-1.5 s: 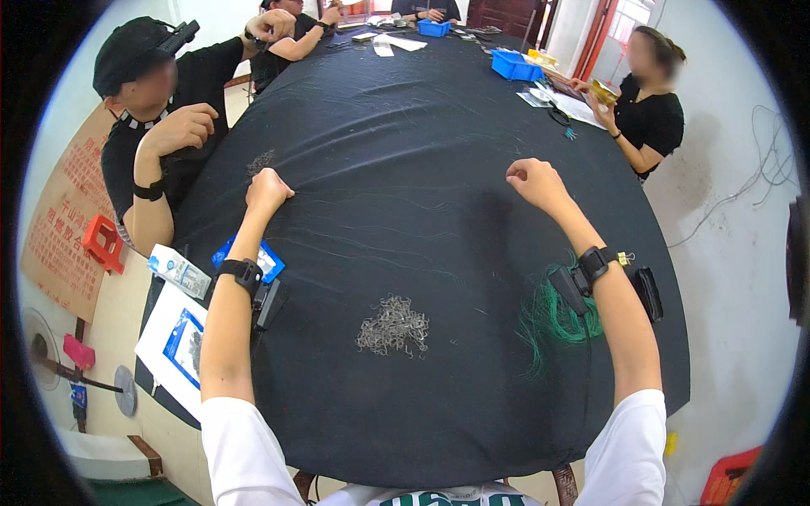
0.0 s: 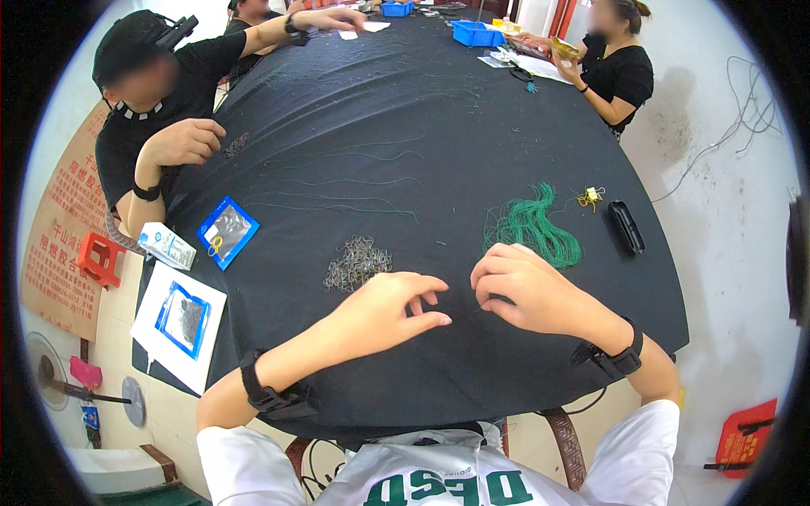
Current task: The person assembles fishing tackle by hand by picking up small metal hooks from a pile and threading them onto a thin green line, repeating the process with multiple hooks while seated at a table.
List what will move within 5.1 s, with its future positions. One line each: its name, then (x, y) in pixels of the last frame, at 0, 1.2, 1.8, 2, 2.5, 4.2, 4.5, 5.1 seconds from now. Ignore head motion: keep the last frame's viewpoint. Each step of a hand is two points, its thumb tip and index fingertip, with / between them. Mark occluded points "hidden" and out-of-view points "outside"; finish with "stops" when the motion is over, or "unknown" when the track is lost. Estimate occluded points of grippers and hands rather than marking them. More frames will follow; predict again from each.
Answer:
thin green line: (478, 288) (423, 239) (424, 277) (423, 279) (425, 281) (452, 229) (446, 229) (433, 228)
small metal hook: hidden hidden hidden hidden (396, 294) (445, 226) (441, 227) (428, 224)
left hand: (446, 318)/(442, 292) (396, 240)/(399, 234) (391, 296)/(381, 290) (393, 297)/(385, 293) (395, 297)/(391, 290) (438, 244)/(432, 214) (422, 235)/(424, 218) (406, 230)/(414, 213)
right hand: (491, 309)/(493, 306) (445, 242)/(453, 246) (434, 273)/(434, 275) (434, 279)/(429, 277) (434, 277)/(430, 278) (458, 238)/(455, 221) (461, 228)/(459, 215) (449, 238)/(445, 223)

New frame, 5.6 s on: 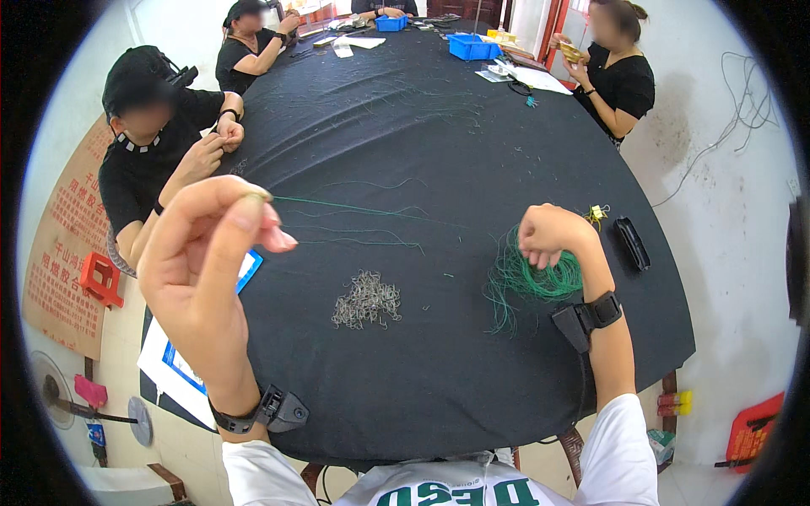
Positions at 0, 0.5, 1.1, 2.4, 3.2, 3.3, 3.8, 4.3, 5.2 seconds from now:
thin green line: (386, 213) (434, 279) (463, 311) (457, 298) (462, 313) (463, 317) (457, 320) (454, 322) (449, 316)
small metal hook: (268, 197) (406, 271) (460, 313) (453, 299) (459, 316) (460, 320) (453, 321) (452, 323) (442, 313)
left hand: (236, 203)/(244, 187) (372, 279)/(378, 268) (437, 316)/(450, 300) (433, 304)/(432, 289) (433, 318)/(449, 306) (434, 320)/(451, 308) (431, 332)/(441, 301) (432, 326)/(434, 314) (420, 317)/(425, 310)
right hand: (530, 246)/(531, 253) (494, 224)/(472, 183) (470, 312)/(466, 303) (473, 303)/(475, 291) (474, 310)/(466, 307) (475, 314)/(466, 315) (475, 318)/(461, 319) (472, 321)/(467, 318) (468, 316)/(462, 307)

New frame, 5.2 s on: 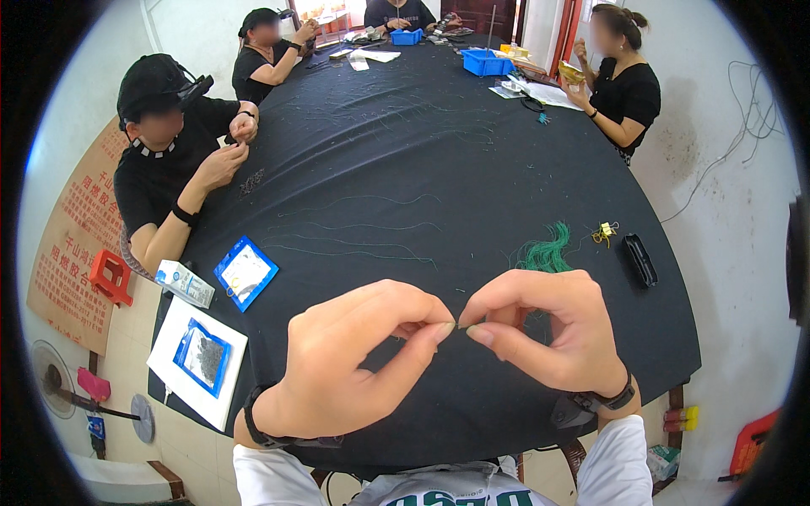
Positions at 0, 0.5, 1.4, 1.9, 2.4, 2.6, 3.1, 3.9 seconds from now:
thin green line: (461, 328) (412, 214) (425, 264) (459, 293) (460, 287) (459, 287) (474, 278) (462, 296)
small metal hook: (454, 325) (298, 201) (363, 221) (455, 293) (455, 290) (454, 288) (455, 286) (457, 296)
left hand: (433, 328)/(438, 322) (278, 204)/(293, 197) (347, 219)/(360, 222) (441, 284)/(449, 290) (442, 286)/(448, 287) (441, 282)/(450, 285) (441, 283)/(448, 281) (435, 302)/(437, 292)
right hand: (478, 328)/(473, 320) (534, 234)/(537, 233) (500, 266)/(507, 260) (482, 310)/(483, 294) (486, 305)/(483, 279) (485, 305)/(481, 279) (499, 274)/(500, 250) (475, 296)/(463, 296)

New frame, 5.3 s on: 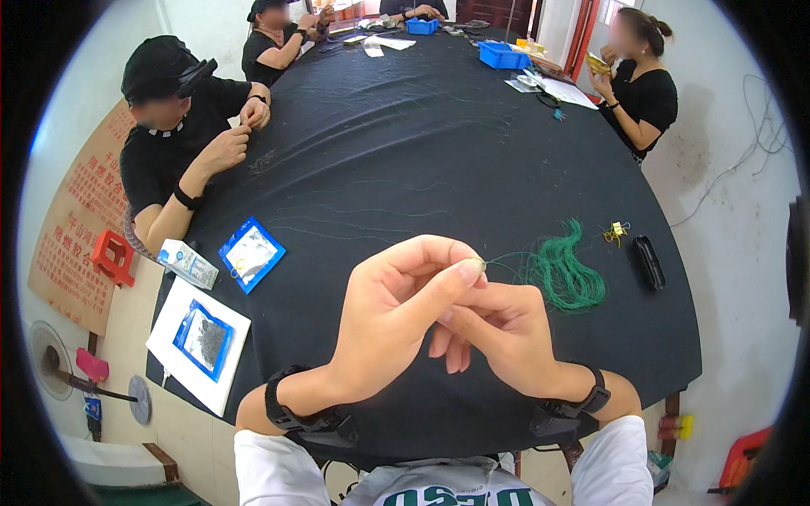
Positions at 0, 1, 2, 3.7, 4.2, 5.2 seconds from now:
thin green line: (500, 261) (482, 272) (485, 259) (483, 276) (496, 300) (494, 294)
small metal hook: (483, 264) (472, 273) (471, 264) (474, 270) (488, 297) (486, 292)
left hand: (468, 263)/(478, 267) (446, 275)/(455, 268) (443, 266)/(449, 261) (450, 268)/(457, 262) (463, 298)/(475, 287) (461, 297)/(466, 285)
right hand: (444, 309)/(419, 301) (502, 291)/(485, 281) (493, 297)/(491, 277) (502, 306)/(503, 291) (531, 311)/(518, 280) (517, 307)/(523, 284)

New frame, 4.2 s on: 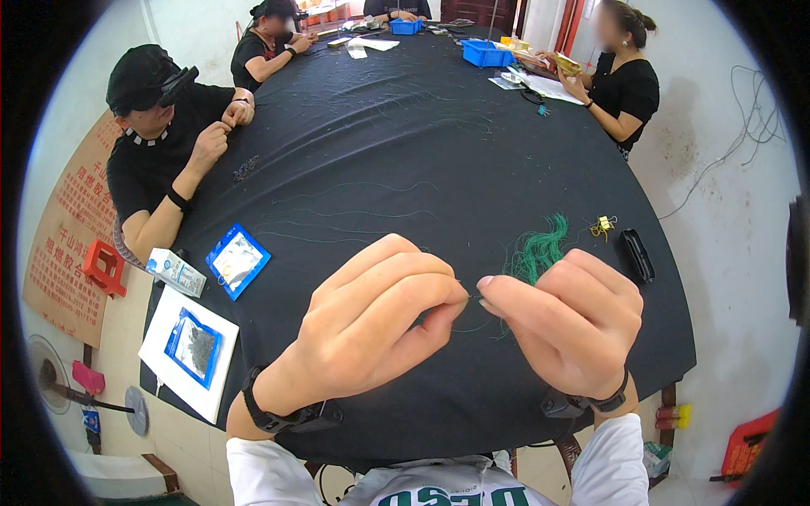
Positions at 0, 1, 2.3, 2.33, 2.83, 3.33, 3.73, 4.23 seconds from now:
thin green line: (475, 300) (473, 294) (475, 304) (476, 304) (483, 313) (484, 318) (471, 320) (470, 291)
small metal hook: (467, 297) (464, 293) (469, 303) (469, 304) (476, 314) (479, 324) (472, 322) (462, 284)
left hand: (442, 299)/(452, 288) (439, 298)/(442, 286) (438, 303)/(449, 294) (440, 307)/(452, 297) (449, 318)/(457, 308) (455, 331)/(461, 318) (453, 325)/(453, 312) (432, 285)/(442, 271)
right hand: (513, 310)/(497, 279) (498, 306)/(501, 283) (502, 308)/(500, 292) (505, 307)/(501, 288) (508, 312)/(507, 288) (495, 295)/(499, 282) (481, 317)/(475, 305) (486, 322)/(480, 305)

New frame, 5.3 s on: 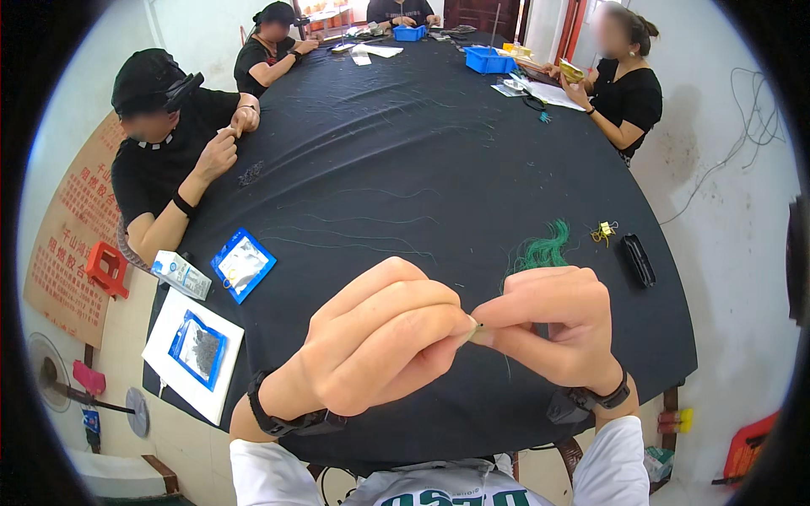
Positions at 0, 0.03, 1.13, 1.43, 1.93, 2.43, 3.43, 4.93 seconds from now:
thin green line: (482, 331) (482, 332) (480, 327) (474, 309) (471, 306) (490, 318) (470, 357) (482, 329)
small metal hook: (478, 325) (478, 326) (477, 323) (475, 304) (473, 295) (486, 322) stops
left hand: (451, 318)/(457, 309) (451, 318)/(457, 307) (455, 314)/(457, 303) (447, 304)/(456, 292) (445, 297)/(460, 290) (468, 328)/(469, 315) (465, 319)/(467, 310) (464, 322)/(467, 313)
right hand: (486, 334)/(476, 324) (487, 335)/(475, 326) (485, 333)/(476, 324) (480, 322)/(476, 314) (500, 327)/(487, 303) (501, 303)/(500, 288) (486, 322)/(478, 313) (500, 290)/(499, 282)

